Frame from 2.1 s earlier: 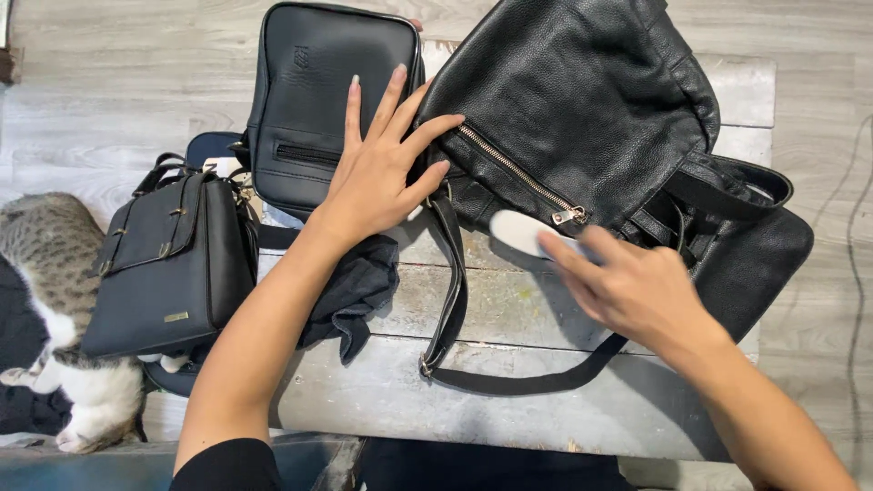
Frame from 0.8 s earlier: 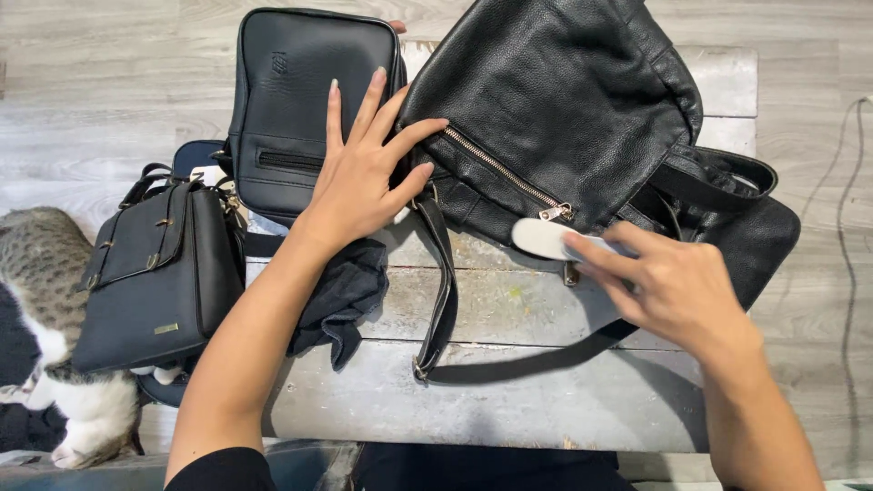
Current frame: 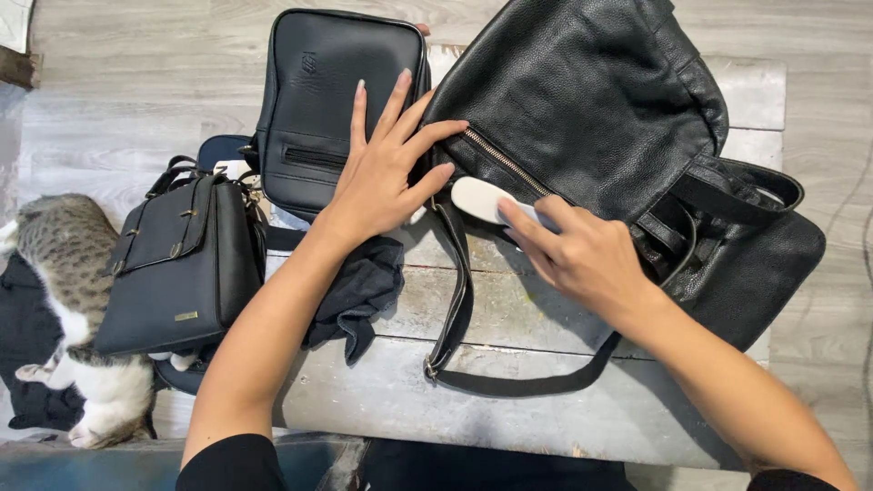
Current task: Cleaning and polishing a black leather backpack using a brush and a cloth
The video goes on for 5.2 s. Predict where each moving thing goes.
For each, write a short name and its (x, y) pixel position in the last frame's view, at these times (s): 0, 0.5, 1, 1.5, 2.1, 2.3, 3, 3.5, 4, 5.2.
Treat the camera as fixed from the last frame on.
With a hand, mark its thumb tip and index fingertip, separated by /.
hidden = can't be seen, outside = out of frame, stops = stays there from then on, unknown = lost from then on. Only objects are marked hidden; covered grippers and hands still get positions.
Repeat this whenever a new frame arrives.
white and grey cleaning brush: (507, 210) (500, 206) (474, 168) (462, 169) (483, 197) (487, 196) (482, 199) (480, 205) (492, 211) (549, 177)
left hand: (453, 167)/(465, 126) (438, 148)/(466, 123) (419, 137)/(430, 87) (413, 128)/(430, 89) (418, 129)/(432, 89) (416, 131)/(434, 89) (417, 132)/(432, 89) (416, 130)/(433, 89) (417, 130)/(434, 89) (418, 160)/(461, 138)
right hand: (519, 232)/(501, 203) (516, 225)/(492, 197) (481, 194)/(474, 154) (467, 196)/(462, 153) (492, 220)/(485, 183) (496, 218)/(489, 181) (493, 223)/(484, 184) (487, 227)/(480, 190) (499, 235)/(490, 196) (559, 226)/(594, 189)

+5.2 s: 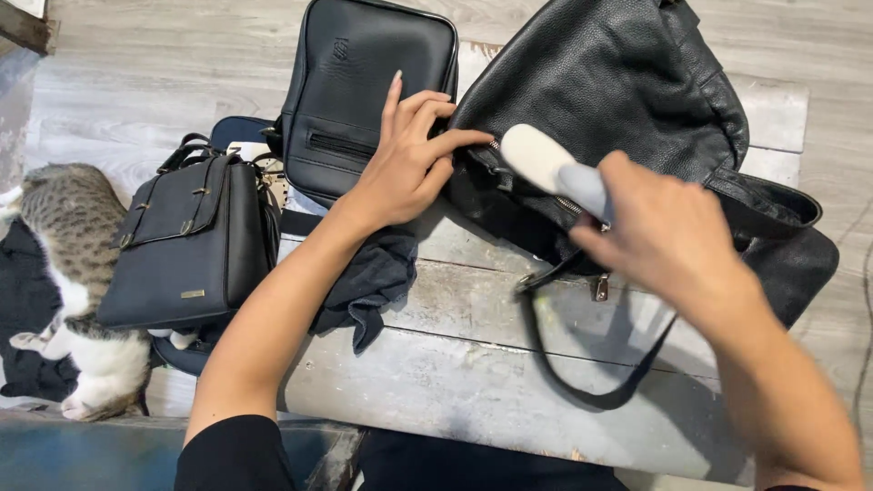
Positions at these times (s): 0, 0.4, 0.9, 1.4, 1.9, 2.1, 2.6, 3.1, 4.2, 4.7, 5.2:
white and grey cleaning brush: (573, 180) (587, 181) (586, 188) (617, 159) (541, 179) (488, 209) (479, 222) (491, 226) (550, 257) (573, 270) (490, 233)
black leather backpack: (621, 130) (622, 139) (618, 137) (622, 137) (621, 143) stops
left hand: (444, 154)/(489, 135) (478, 170)/(485, 153) (481, 166)/(468, 157) (482, 160)/(472, 149) (475, 157)/(478, 136) (475, 150)/(476, 137) stops
right hand: (578, 229)/(617, 195) (581, 232)/(619, 203) (616, 212)/(629, 189) (643, 175)/(654, 162) (530, 203)/(563, 183) (492, 231)/(495, 193) (479, 241)/(470, 202) (494, 251)/(476, 208) (555, 277)/(535, 236) (583, 291)/(559, 247) (486, 254)/(476, 213)

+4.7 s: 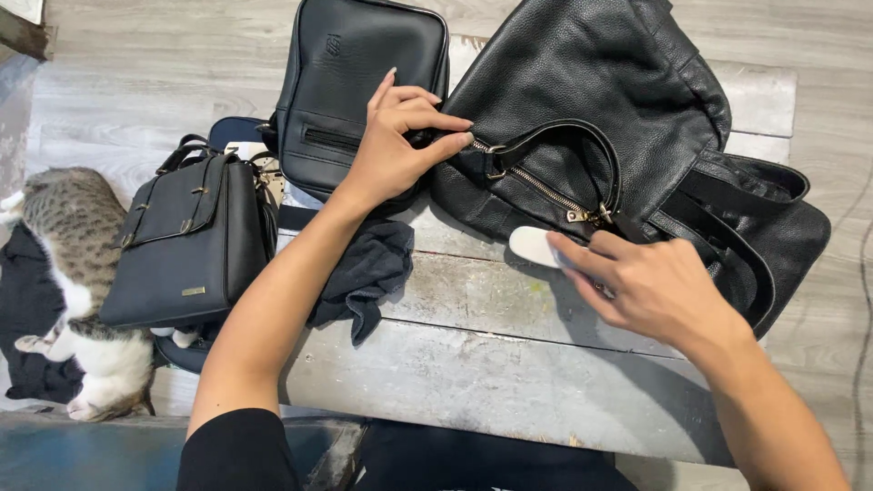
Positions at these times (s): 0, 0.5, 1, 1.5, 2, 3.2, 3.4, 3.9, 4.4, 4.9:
white and grey cleaning brush: (565, 255) (482, 221) (569, 258) (606, 263) (579, 258) (499, 227) (518, 247) (499, 295) (514, 282) (512, 288)
dark polishing cloth: (366, 276) (366, 276) (366, 276) (366, 276) (366, 276) (366, 276) (366, 276) (366, 276) (372, 263) (458, 240)
left hand: (470, 140)/(467, 124) (468, 139)/(467, 124) (470, 140)/(468, 122) (469, 139)/(469, 121) (469, 139)/(469, 121) (469, 139)/(469, 121) (468, 139)/(468, 122) (466, 137)/(469, 92) (377, 286)/(361, 230) (436, 264)/(453, 207)
right hand: (575, 276)/(550, 233) (479, 242)/(468, 201) (572, 282)/(560, 241) (607, 278)/(601, 239) (585, 277)/(572, 235) (494, 242)/(485, 205) (518, 266)/(503, 226) (496, 313)/(487, 286) (507, 303)/(500, 272) (523, 330)/(531, 208)

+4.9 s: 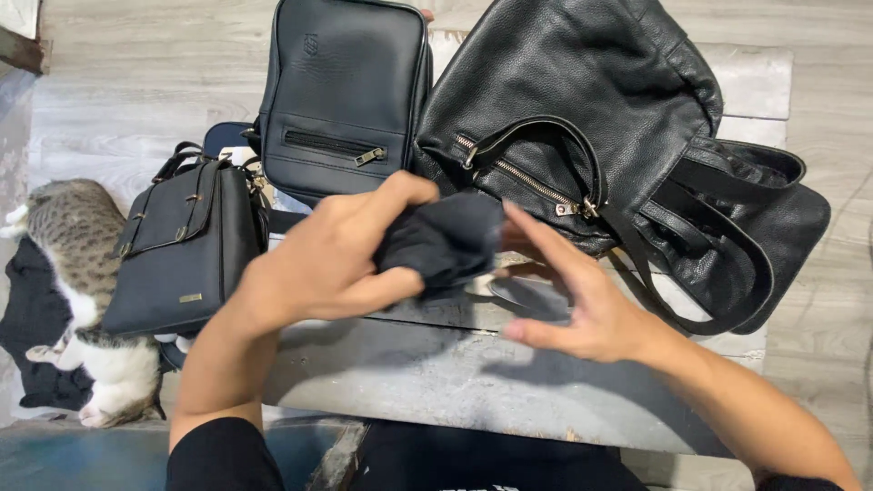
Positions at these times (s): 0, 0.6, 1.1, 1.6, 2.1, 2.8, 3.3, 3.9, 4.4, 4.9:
dark polishing cloth: (436, 243) (468, 206) (424, 220) (415, 205) (450, 212) (564, 267) (562, 254) (566, 307) (471, 336) (484, 337)
left hand: (413, 268)/(428, 210) (457, 151)/(458, 103) (443, 155)/(439, 151) (452, 150)/(445, 156) (451, 152)/(446, 155) (452, 151)/(445, 154) (454, 149)/(449, 152) (453, 155)/(448, 152) (452, 154)/(447, 153) (452, 164)/(456, 159)
right hand: (506, 331)/(511, 207) (465, 234)/(446, 181) (425, 233)/(406, 193) (412, 196)/(411, 188) (472, 213)/(464, 212) (609, 288)/(575, 249) (586, 272)/(564, 232) (555, 319)/(544, 280) (473, 380)/(472, 315) (516, 300)/(523, 265)

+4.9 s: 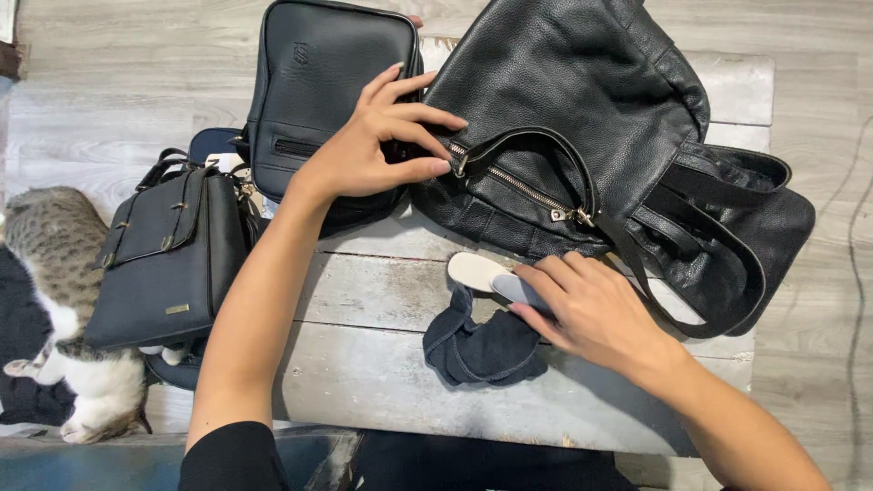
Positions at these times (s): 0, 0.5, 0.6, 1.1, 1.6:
white and grey cleaning brush: (506, 284) (521, 306) (494, 331) (733, 251) outside
dark polishing cloth: (480, 344) (476, 346) (472, 358) (610, 312) (755, 186)
left hand: (445, 170)/(449, 165) (494, 191)/(493, 132) (492, 183)/(498, 147) (461, 245)/(481, 242) (478, 90)/(450, 40)
right hand: (511, 306)/(518, 271) (492, 366)/(521, 296) (477, 391)/(504, 316) (656, 313)/(665, 241) (837, 170)/(857, 158)

